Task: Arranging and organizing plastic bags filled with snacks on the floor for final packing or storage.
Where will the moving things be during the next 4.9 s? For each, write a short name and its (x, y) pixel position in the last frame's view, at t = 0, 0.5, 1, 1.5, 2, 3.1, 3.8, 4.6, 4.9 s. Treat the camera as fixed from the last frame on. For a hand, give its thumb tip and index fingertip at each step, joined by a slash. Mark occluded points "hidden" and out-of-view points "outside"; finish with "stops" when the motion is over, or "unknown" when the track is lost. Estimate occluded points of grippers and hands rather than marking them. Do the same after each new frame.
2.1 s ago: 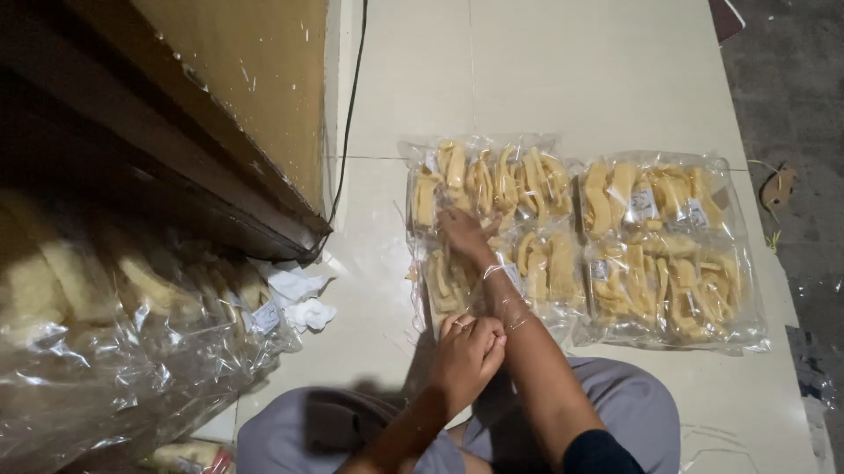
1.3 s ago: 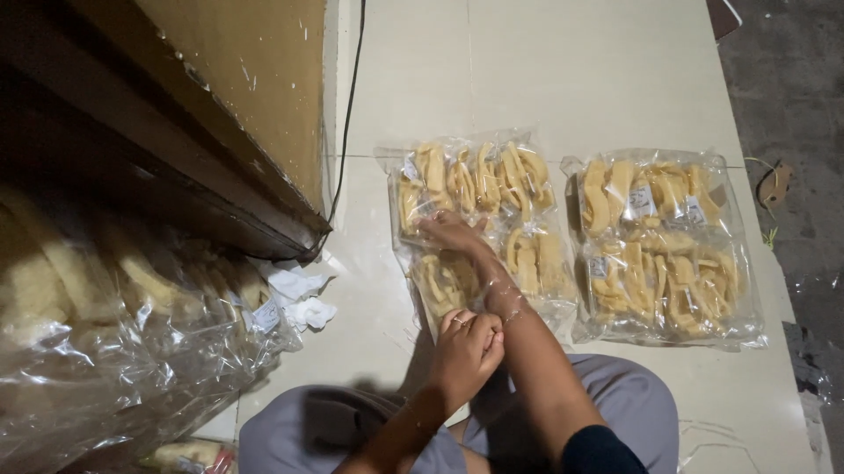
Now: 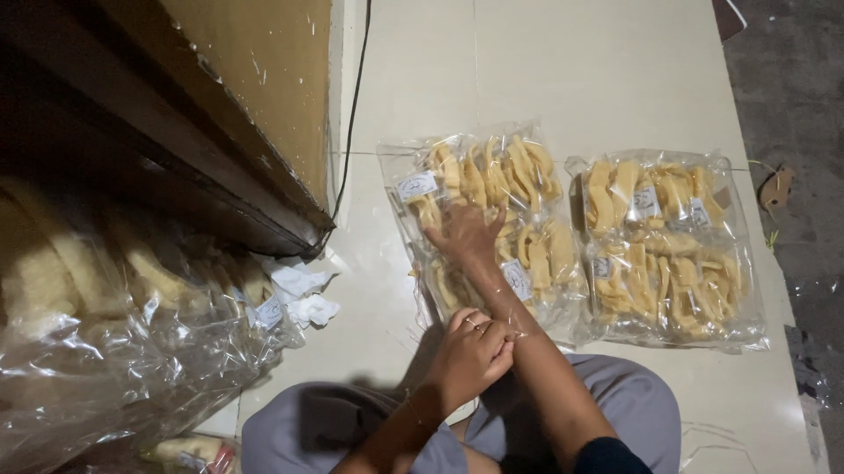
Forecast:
large clear bag of snack packets: (491, 234) (488, 233) (489, 232) (490, 232) (493, 233) (492, 232) (485, 232) (493, 237) (506, 245)
left hand: (508, 342)/(507, 336) (508, 337)/(507, 334) (506, 338)/(503, 340) (512, 344)/(510, 343) (512, 345)/(508, 344) (515, 350)/(512, 347) (516, 345)/(517, 343) (516, 347)/(525, 332) (565, 324)/(585, 312)
right hand: (423, 223)/(447, 229) (427, 249)/(445, 242) (425, 236)/(446, 230) (430, 225)/(444, 230) (429, 224)/(440, 222) (460, 216)/(454, 211) (485, 206)/(488, 195) (508, 235)/(527, 217) (508, 243)/(517, 230)

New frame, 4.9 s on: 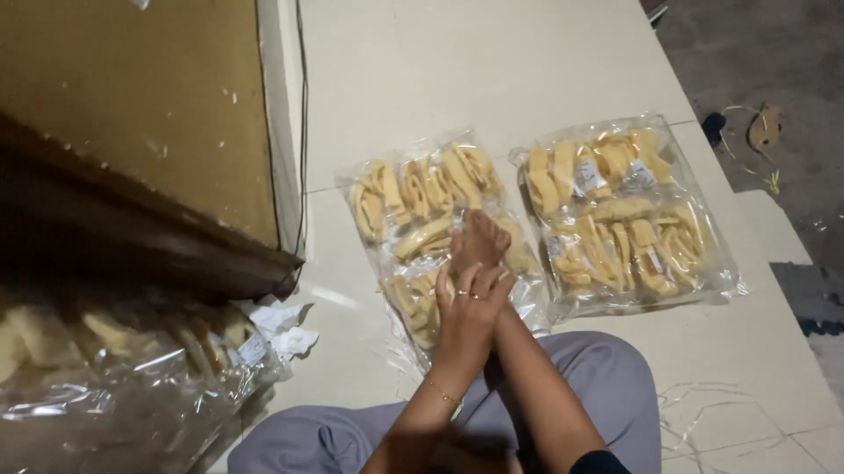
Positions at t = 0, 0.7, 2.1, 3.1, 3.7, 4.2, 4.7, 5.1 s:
large clear bag of snack packets: (442, 237) (432, 231) (423, 246) stops
left hand: (501, 298)/(513, 281) (514, 309)/(517, 297) (393, 310)/(360, 307) (394, 308)/(358, 306) (394, 307)/(359, 306) (395, 307)/(359, 307) (391, 302)/(356, 304) (391, 300)/(356, 303)
right hand: (456, 232)/(463, 218) (439, 223)/(434, 202) (455, 218)/(464, 214) (474, 215)/(477, 199) (481, 205)/(480, 205) (497, 211)/(493, 197) (484, 207)/(493, 197) (468, 221)/(500, 202)

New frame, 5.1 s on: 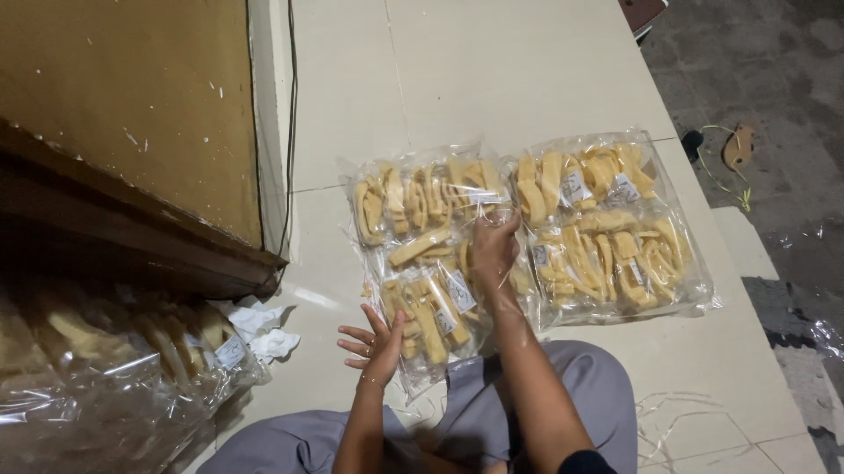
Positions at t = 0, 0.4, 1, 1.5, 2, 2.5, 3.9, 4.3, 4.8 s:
large clear bag of snack packets: (435, 258) (436, 257) (438, 257) (437, 257) (436, 256) (435, 257) (430, 253) (422, 252) (416, 237)
small labelled packet of yellow crackers: (485, 184) (489, 185) (491, 186) (484, 187) (451, 179) stops
left hand: (396, 307)/(360, 307) (396, 305)/(361, 305) (398, 306)/(364, 306) (398, 306)/(363, 307) (398, 306)/(363, 306) (398, 305)/(363, 306) (390, 307)/(365, 303) (380, 296)/(348, 275) (408, 366)/(375, 326)
right hand: (480, 234)/(512, 218) (477, 250)/(496, 236) (467, 250)/(477, 233) (469, 241)/(493, 216) (468, 241)/(491, 236) (488, 240)/(498, 229) (479, 279)/(482, 256) (469, 339)/(461, 335) (444, 358)/(438, 352)

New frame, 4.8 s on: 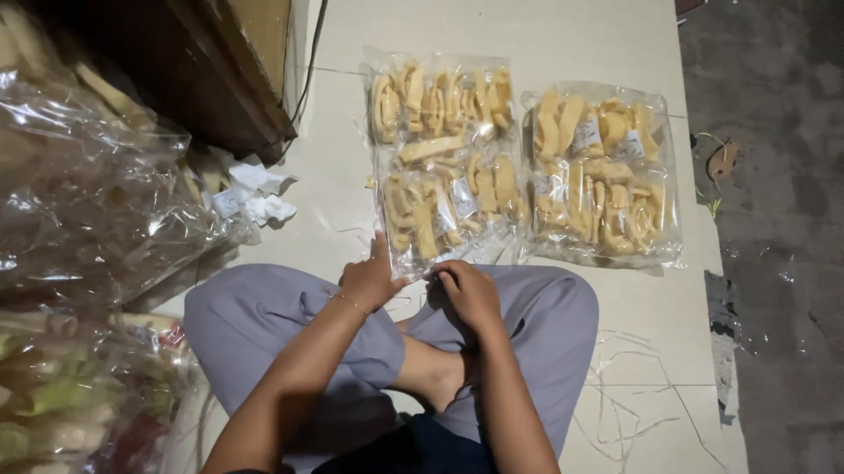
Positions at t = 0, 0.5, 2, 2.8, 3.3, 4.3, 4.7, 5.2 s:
left hand: (400, 279)/(377, 236) (371, 270)/(371, 223) (381, 260)/(372, 222) (378, 257)/(372, 221) (381, 260)/(370, 222) (380, 259)/(377, 218) (381, 256)/(372, 217) (379, 258)/(370, 217)
right hand: (443, 274)/(437, 270) (428, 244)/(425, 226) (410, 254)/(421, 242) (420, 417)/(401, 367) (415, 272)/(417, 255) (409, 251)/(410, 252) (415, 257)/(429, 242) (411, 261)/(434, 232)

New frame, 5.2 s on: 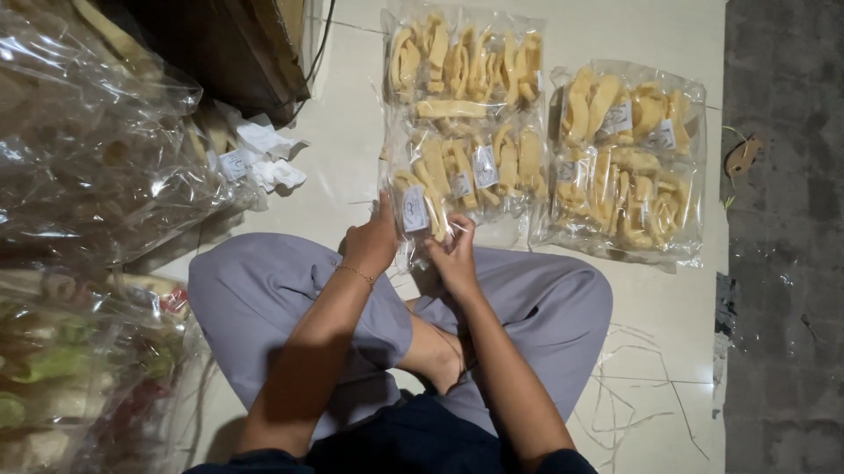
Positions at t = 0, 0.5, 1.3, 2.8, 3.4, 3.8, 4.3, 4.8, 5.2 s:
small labelled packet of yellow crackers: (419, 204) (416, 196) (408, 166) (410, 152) stops
right hand: (421, 243)/(448, 216) (426, 242)/(439, 222) (407, 239)/(420, 212) (415, 223)/(422, 195) (451, 238)/(457, 221) (431, 235)/(448, 203) (453, 241)/(462, 227) (454, 236)/(470, 208) (485, 236)/(483, 230)

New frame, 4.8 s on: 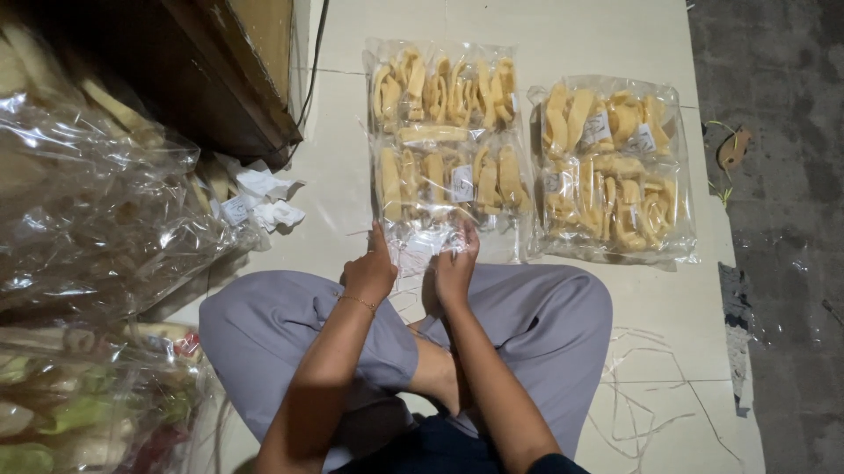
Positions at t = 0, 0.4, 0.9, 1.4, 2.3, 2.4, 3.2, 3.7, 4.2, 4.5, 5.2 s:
right hand: (445, 250)/(457, 222) (475, 247)/(472, 241) (469, 238)/(471, 218) (496, 223)/(502, 215) (406, 247)/(393, 227) (404, 239)/(395, 219) (453, 244)/(458, 215) (454, 241)/(453, 218) (460, 203)/(481, 186) (466, 175)/(479, 167) (473, 172)/(477, 174)

